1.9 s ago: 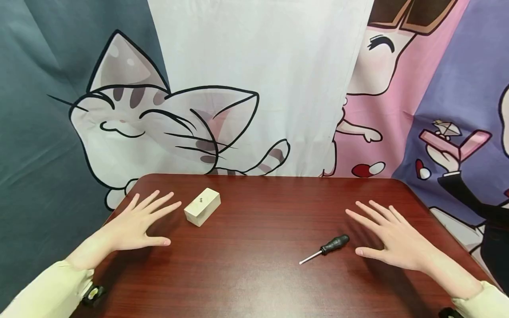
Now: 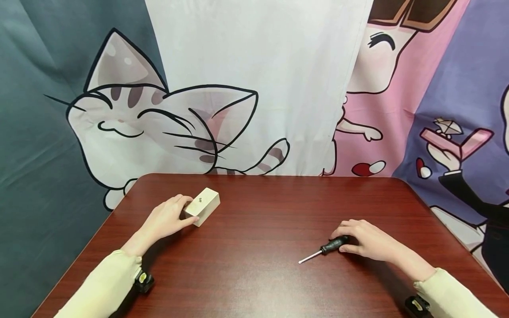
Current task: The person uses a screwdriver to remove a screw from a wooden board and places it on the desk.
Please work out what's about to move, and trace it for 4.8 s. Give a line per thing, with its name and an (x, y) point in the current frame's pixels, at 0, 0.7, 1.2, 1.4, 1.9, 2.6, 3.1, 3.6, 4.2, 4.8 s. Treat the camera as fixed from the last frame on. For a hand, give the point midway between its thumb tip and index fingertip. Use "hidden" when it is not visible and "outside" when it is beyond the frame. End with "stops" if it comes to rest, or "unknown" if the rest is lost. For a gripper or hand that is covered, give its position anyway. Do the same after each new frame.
light wooden block: (202, 207) (203, 207) (210, 208) (215, 210) (225, 214) (236, 218) (246, 222) (256, 228) (268, 231) (273, 233)
black-handled screwdriver: (327, 248) (328, 244) (326, 238) (324, 238) (323, 233) (322, 224) (317, 218) (310, 216) (295, 207) (285, 200)
small metal screw: (200, 201) (200, 200) (208, 202) (212, 204) (223, 207) (236, 211) (245, 216) (255, 221) (266, 225) (273, 227)
left hand: (193, 211) (193, 211) (201, 213) (204, 214) (214, 216) (225, 217) (235, 221) (245, 226) (257, 229) (263, 231)
right hand: (335, 246) (337, 244) (338, 239) (337, 237) (332, 229) (330, 212) (325, 205) (316, 201) (300, 191) (290, 184)

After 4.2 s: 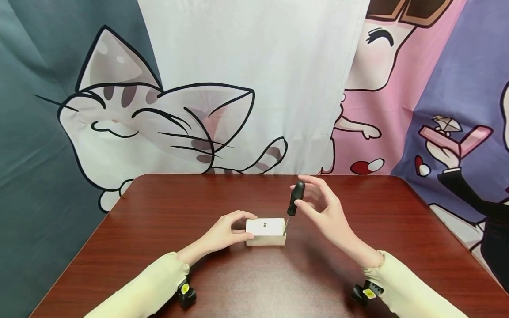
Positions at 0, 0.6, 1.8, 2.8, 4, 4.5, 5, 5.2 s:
light wooden block: (266, 231) (272, 234) (274, 240) stops
black-handled screwdriver: (293, 208) (282, 200) (280, 208) (282, 208) (279, 211) (280, 209) (283, 209) (284, 210)
small metal screw: (264, 225) (271, 228) (272, 233) stops
left hand: (255, 230) (261, 232) (262, 239) stops
right hand: (298, 191) (288, 184) (282, 191) (278, 189) (277, 197) (279, 194) (281, 195) (283, 196)

